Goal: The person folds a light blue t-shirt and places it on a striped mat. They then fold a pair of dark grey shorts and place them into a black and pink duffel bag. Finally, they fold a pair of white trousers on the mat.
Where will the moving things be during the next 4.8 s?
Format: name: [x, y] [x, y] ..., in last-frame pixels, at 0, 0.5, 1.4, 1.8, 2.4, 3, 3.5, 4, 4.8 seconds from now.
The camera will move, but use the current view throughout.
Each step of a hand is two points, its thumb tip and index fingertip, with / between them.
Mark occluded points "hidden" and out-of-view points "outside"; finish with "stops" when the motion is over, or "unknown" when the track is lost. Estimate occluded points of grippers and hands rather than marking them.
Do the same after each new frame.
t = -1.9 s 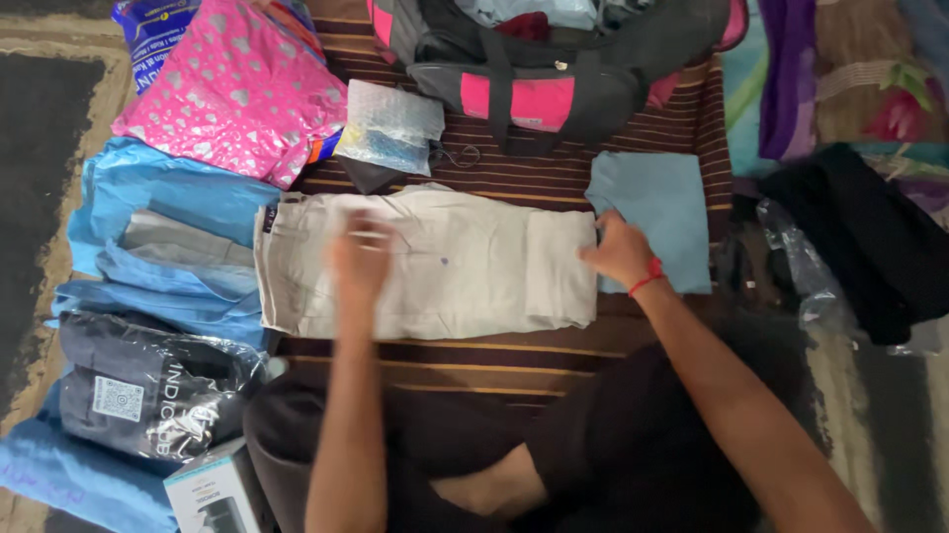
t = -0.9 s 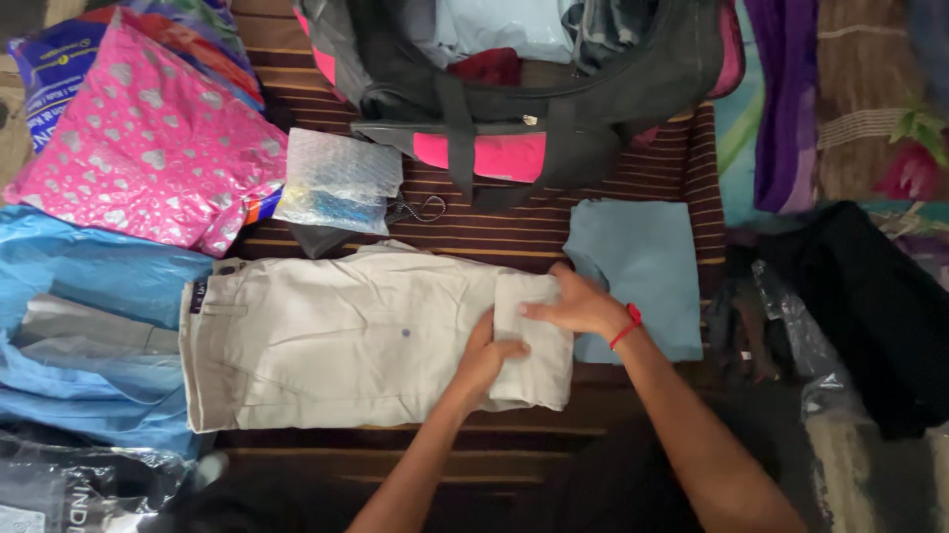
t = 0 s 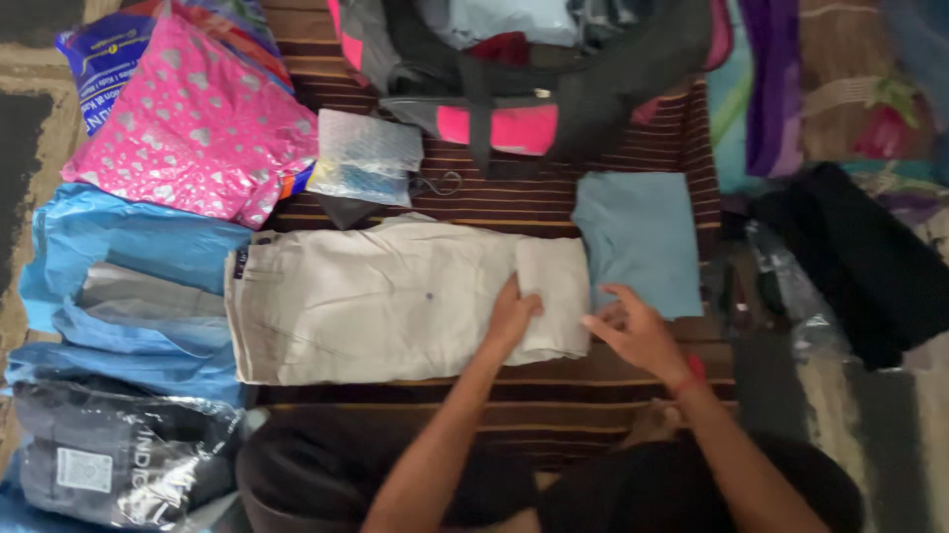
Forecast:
white trousers: [418, 301] [417, 304] [442, 298] [438, 286] [450, 290] [368, 301] [361, 298] [356, 309] [381, 305]
left hand: [538, 300]/[539, 278] [564, 339]/[530, 304] [502, 349]/[489, 338] [364, 328]/[335, 351] [342, 313]/[338, 302] [246, 334]/[210, 335] [543, 334]/[523, 322] [557, 344]/[532, 320] [586, 380]/[578, 331]
right hand: [588, 323]/[602, 289] [559, 310]/[571, 285] [680, 319]/[681, 309] [608, 290]/[630, 266] [619, 290]/[620, 270] [567, 322]/[567, 303] [569, 319]/[589, 293] [629, 343]/[635, 316] [608, 309]/[623, 277]

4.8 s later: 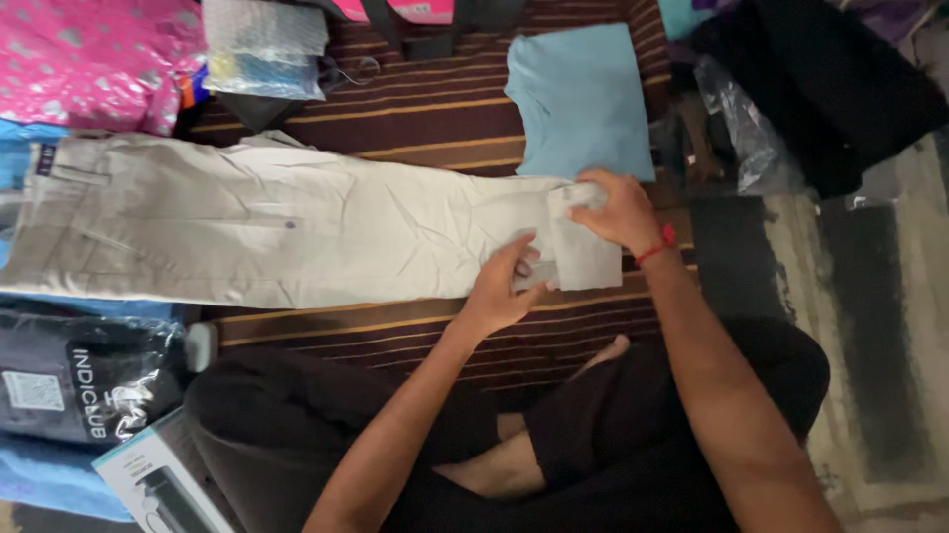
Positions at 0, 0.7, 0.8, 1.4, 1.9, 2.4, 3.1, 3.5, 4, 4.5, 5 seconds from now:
white trousers: [319, 227] [353, 243] [360, 245] [359, 240] [371, 237] [369, 229] [364, 216] [363, 224] [345, 224] [343, 236] [331, 235]
left hand: [545, 288]/[534, 239] [512, 266]/[505, 235] [511, 262]/[494, 222] [550, 259]/[534, 240] [629, 244]/[609, 242] [484, 243]/[475, 224] [405, 174]/[382, 154] [298, 208]/[254, 170] [284, 221]/[266, 237] [269, 274]/[235, 267] [452, 256]/[435, 201]
right hand: [566, 213]/[582, 179] [662, 201]/[659, 180] [665, 197]/[652, 176] [652, 194]/[646, 189] [630, 184]/[632, 184] [632, 158]/[667, 203] [650, 182]/[683, 197] [661, 201]/[661, 180] [634, 199]/[650, 189] [635, 209]/[655, 184] [462, 266]/[451, 223]

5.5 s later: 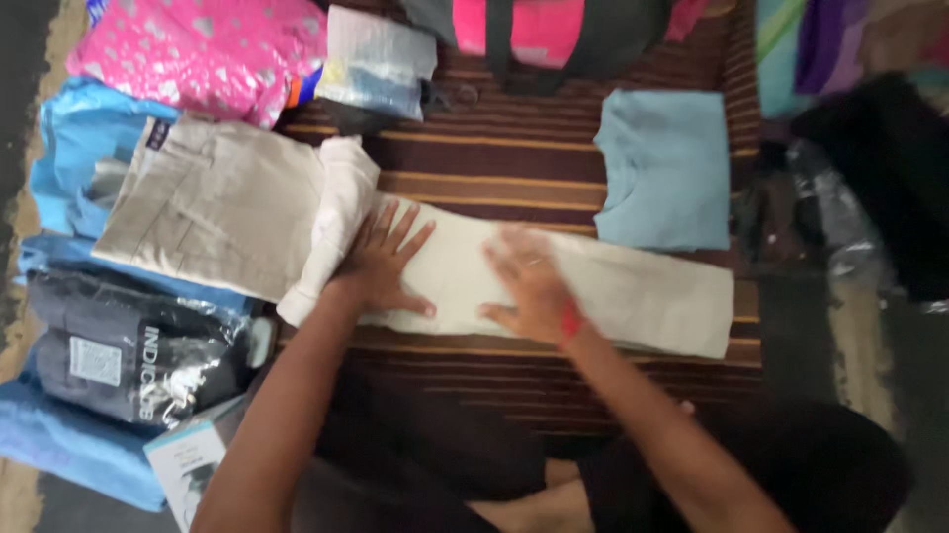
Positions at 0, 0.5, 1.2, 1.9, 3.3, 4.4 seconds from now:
left hand: [432, 316]/[432, 223] [419, 337]/[427, 216] [496, 287]/[498, 243] [507, 307]/[504, 243] [463, 314]/[464, 236] [454, 340]/[467, 217]
right hand: [479, 312]/[484, 246] [440, 321]/[444, 247] [493, 307]/[513, 248] [510, 295]/[520, 249] [510, 317]/[515, 261] [527, 320]/[546, 249]

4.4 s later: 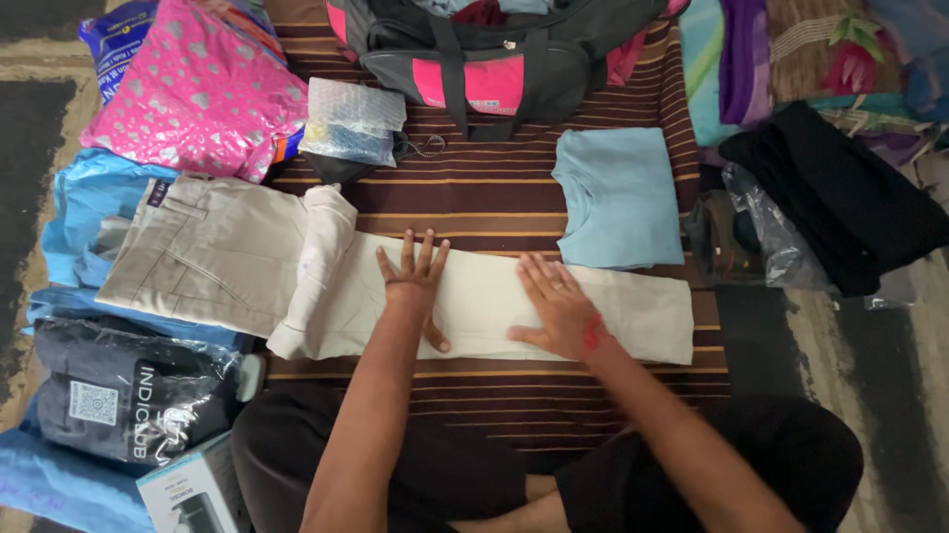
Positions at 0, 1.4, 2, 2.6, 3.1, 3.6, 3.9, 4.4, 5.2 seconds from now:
left hand: [441, 359]/[445, 242] [582, 352]/[577, 285] [618, 337]/[622, 293] [578, 300]/[547, 260] [453, 292]/[434, 247] [443, 282]/[408, 239] [441, 286]/[406, 244] [423, 277]/[405, 228] [409, 345]/[391, 276]
right hand: [508, 334]/[521, 266] [619, 338]/[612, 278] [620, 348]/[624, 269] [645, 335]/[642, 305] [647, 338]/[647, 309] [652, 316]/[650, 302] [503, 303]/[493, 273] [418, 286]/[409, 239] [406, 315]/[398, 272]

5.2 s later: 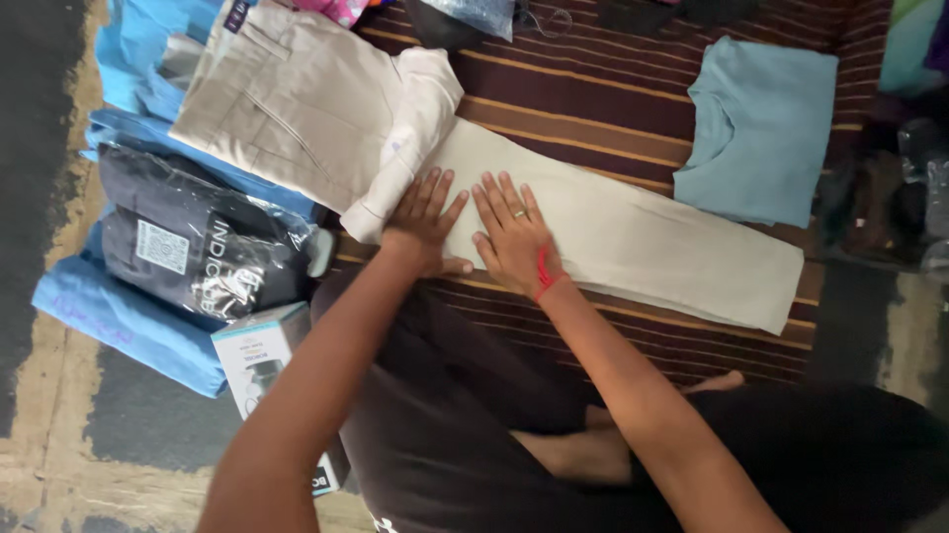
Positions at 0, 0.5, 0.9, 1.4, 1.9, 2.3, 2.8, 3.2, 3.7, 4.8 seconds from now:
left hand: [470, 266]/[463, 188] [472, 274]/[454, 190] [497, 188]/[488, 150] [509, 180]/[492, 136] [523, 196]/[529, 153] [522, 196]/[524, 153] [553, 215]/[527, 160] [599, 258]/[599, 194] [505, 265]/[520, 176] [445, 269]/[482, 143]
right hand: [477, 234]/[477, 184] [464, 204]/[475, 153] [482, 217]/[500, 168] [527, 216]/[553, 169] [529, 202]/[539, 155] [534, 210]/[563, 162] [595, 230]/[632, 184] [603, 233]/[635, 188] [591, 241]/[634, 189] [496, 258]/[515, 181]

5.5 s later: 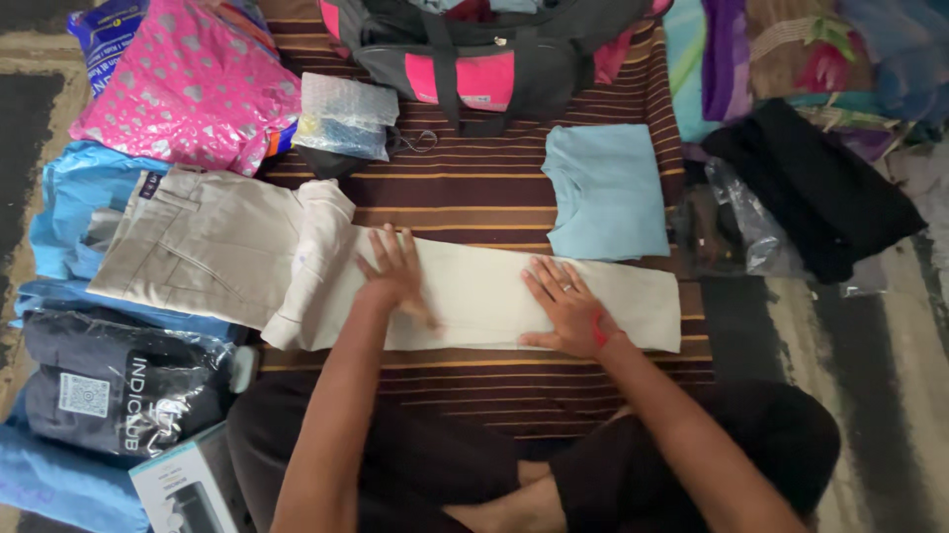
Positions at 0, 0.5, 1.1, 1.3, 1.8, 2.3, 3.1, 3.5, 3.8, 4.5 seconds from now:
left hand: [431, 333]/[410, 231] [522, 322]/[511, 263] [520, 327]/[508, 268] [496, 326]/[492, 263] [389, 357]/[401, 254] [387, 357]/[401, 246] [392, 350]/[402, 239] unknown
right hand: [521, 339]/[526, 272] [513, 337]/[534, 260] [514, 338]/[532, 262] [513, 337]/[534, 260] [512, 328]/[529, 260] [409, 304]/[416, 248] [409, 298]/[423, 251] [421, 296]/[440, 248] [445, 303]/[473, 253] [568, 288]/[612, 266]

